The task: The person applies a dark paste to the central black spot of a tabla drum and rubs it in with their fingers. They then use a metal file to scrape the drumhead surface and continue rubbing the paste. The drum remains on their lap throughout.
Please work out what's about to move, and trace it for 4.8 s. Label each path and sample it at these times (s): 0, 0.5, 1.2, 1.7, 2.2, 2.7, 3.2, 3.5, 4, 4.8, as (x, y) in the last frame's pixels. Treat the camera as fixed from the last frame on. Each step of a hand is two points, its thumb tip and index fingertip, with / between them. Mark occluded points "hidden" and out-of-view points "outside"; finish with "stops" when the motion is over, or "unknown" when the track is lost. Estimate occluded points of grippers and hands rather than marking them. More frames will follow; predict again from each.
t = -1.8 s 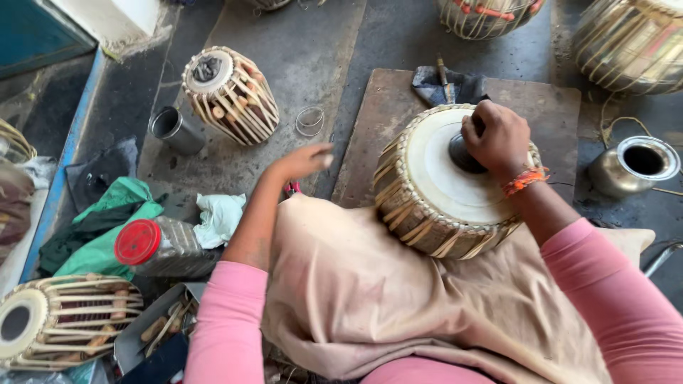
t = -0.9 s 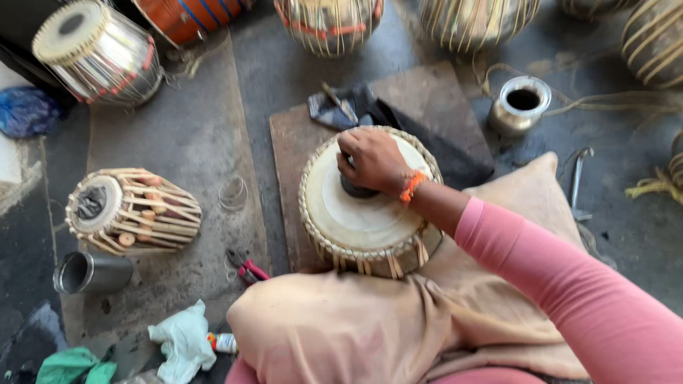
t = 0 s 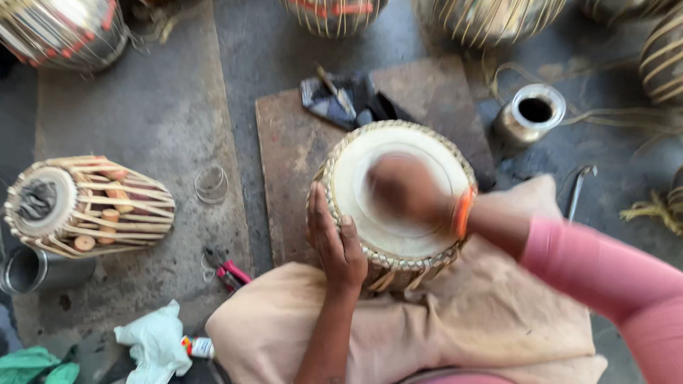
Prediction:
tabla drum with cream head, black spot and braided rim: (393, 201) (388, 196) (379, 218) (382, 216) (407, 233) (411, 237) (398, 237) (409, 239) stops
left hand: (345, 217)/(317, 186) (336, 213)/(317, 180) (302, 245)/(282, 218) (308, 239)/(276, 220) (404, 295)/(349, 254) (433, 323)/(402, 258) (437, 319)/(397, 260) (428, 310)/(397, 247) (447, 269)/(421, 225) (450, 276)/(422, 227)
right hand: (380, 157)/(380, 154) (352, 122)/(352, 115) (453, 145)/(452, 143) (399, 167)/(401, 159) (392, 151)/(374, 153) (402, 151)/(379, 156) (404, 148)/(381, 154) (400, 150)/(379, 154) stops

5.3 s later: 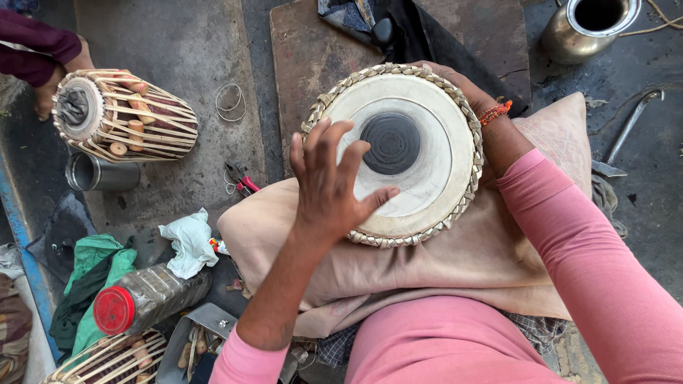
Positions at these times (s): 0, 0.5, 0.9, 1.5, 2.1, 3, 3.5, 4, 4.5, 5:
tabla drum with cream head, black spot and braided rim: (391, 156) (391, 156) (390, 155) (387, 153) (380, 153) (375, 148) (382, 139) (364, 149) stops
black cloth: (443, 51) (443, 51) (443, 51) (443, 51) (443, 51) (454, 69) (472, 55) (462, 46) stops
left hand: (402, 193)/(365, 147) (424, 165)/(386, 121) (426, 255)/(391, 177) (438, 158)/(437, 107) (397, 127)/(372, 77) (358, 97)/(319, 73) (376, 83)/(341, 52) (366, 96)/(330, 64) stops
right hand: (420, 65)/(401, 72) (422, 65)/(402, 71) (423, 66)/(402, 73) (416, 65)/(398, 68) (414, 63)/(396, 69) (494, 62)/(515, 44) (538, 34)/(539, 36) (513, 40)/(512, 13) (581, 23)/(595, 26) (525, 42)/outside

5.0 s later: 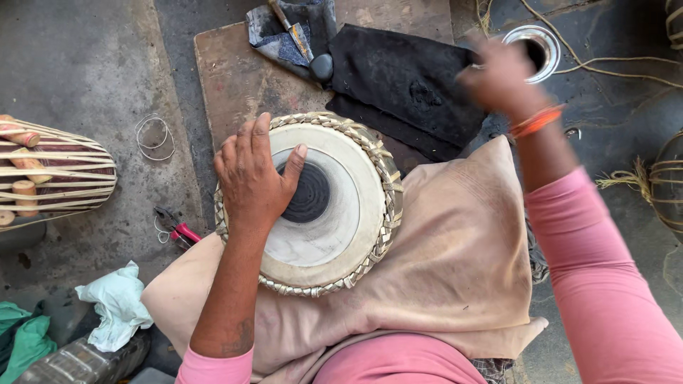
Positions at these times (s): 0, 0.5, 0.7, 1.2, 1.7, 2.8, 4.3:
tabla drum with cream head, black spot and braided rim: (307, 204) (310, 199) (310, 198) (311, 196) (311, 194) (313, 194) (317, 192)
right hand: (461, 78)/(470, 34) (431, 108)/(424, 61) (438, 103)/(422, 60) (453, 110)/(434, 76) (454, 112)/(436, 93) (439, 109)/(428, 71) (430, 101)/(412, 70)

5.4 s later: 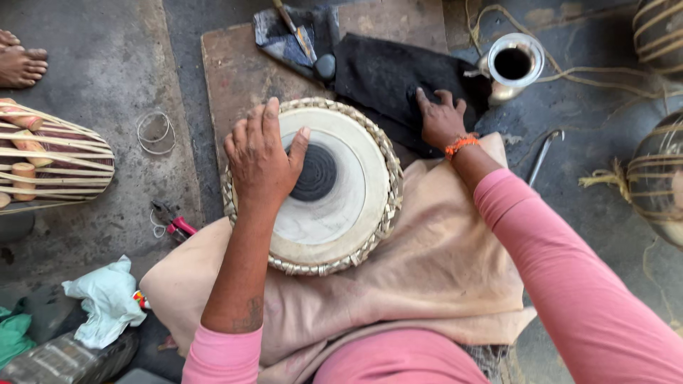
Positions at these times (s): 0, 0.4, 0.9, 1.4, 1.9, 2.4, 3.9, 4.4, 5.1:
left hand: (306, 131)/(271, 101) (306, 131)/(271, 101) (304, 131)/(270, 101) (302, 131)/(268, 100) (299, 130)/(265, 100) (297, 130)/(264, 100) (298, 130)/(265, 102) (298, 129)/(264, 100) (290, 121)/(254, 96)
right hand: (427, 114)/(415, 80) (429, 115)/(423, 72) (429, 110)/(430, 63) (424, 116)/(420, 77) (428, 117)/(421, 77) (428, 109)/(418, 75) (421, 118)/(411, 95) (428, 116)/(417, 88) (438, 104)/(430, 67)

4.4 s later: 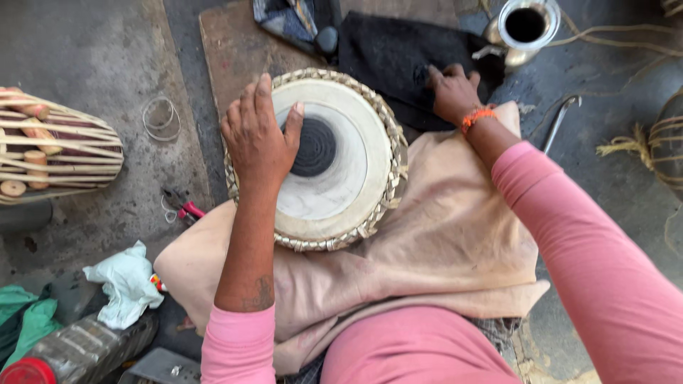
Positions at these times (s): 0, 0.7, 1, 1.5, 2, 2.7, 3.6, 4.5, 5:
tabla drum with cream head, black spot and braided rim: (315, 160) (314, 156) (322, 154) (315, 155) (312, 162) (322, 168) (332, 166) stops
left hand: (301, 106)/(265, 77) (293, 98)/(255, 74) (291, 101)/(247, 84) (271, 105)/(242, 82) (268, 111)/(238, 89) (287, 118)/(256, 91) (297, 112)/(265, 87) stops
right hand: (436, 89)/(424, 60) (446, 75)/(436, 36) (446, 87)/(440, 57) (391, 138)/(380, 122) (386, 111)/(381, 102) (382, 137)/(369, 111) (377, 121)/(370, 103) outside (419, 76)/(421, 44)

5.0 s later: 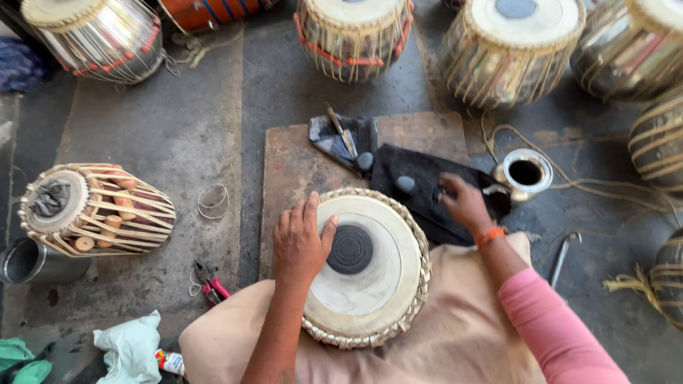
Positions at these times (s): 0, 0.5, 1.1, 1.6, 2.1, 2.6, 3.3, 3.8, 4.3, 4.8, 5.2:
tabla drum with cream head, black spot and braided rim: (357, 267) (350, 264) (348, 262) (353, 259) (352, 257) (352, 254) (359, 257) (364, 258) (364, 255) stops
left hand: (335, 217)/(314, 193) (331, 218)/(309, 194) (331, 217)/(309, 194) (336, 212)/(316, 186) (368, 229)/(338, 190) (409, 303)/(386, 243) (320, 210)/(302, 180) (346, 206)/(349, 184) (344, 200)/(344, 186) (338, 194)/(340, 188) (335, 195)/(334, 191)
right hand: (437, 197)/(440, 172) (452, 207)/(448, 177) (449, 218)/(436, 189) (453, 194)/(451, 178) (450, 199)/(449, 179) (385, 206)/(400, 162) (417, 222)/(425, 179) (359, 312)/(347, 242) (369, 320)/(359, 249) (368, 324)/(362, 245) (361, 304)/(359, 235)

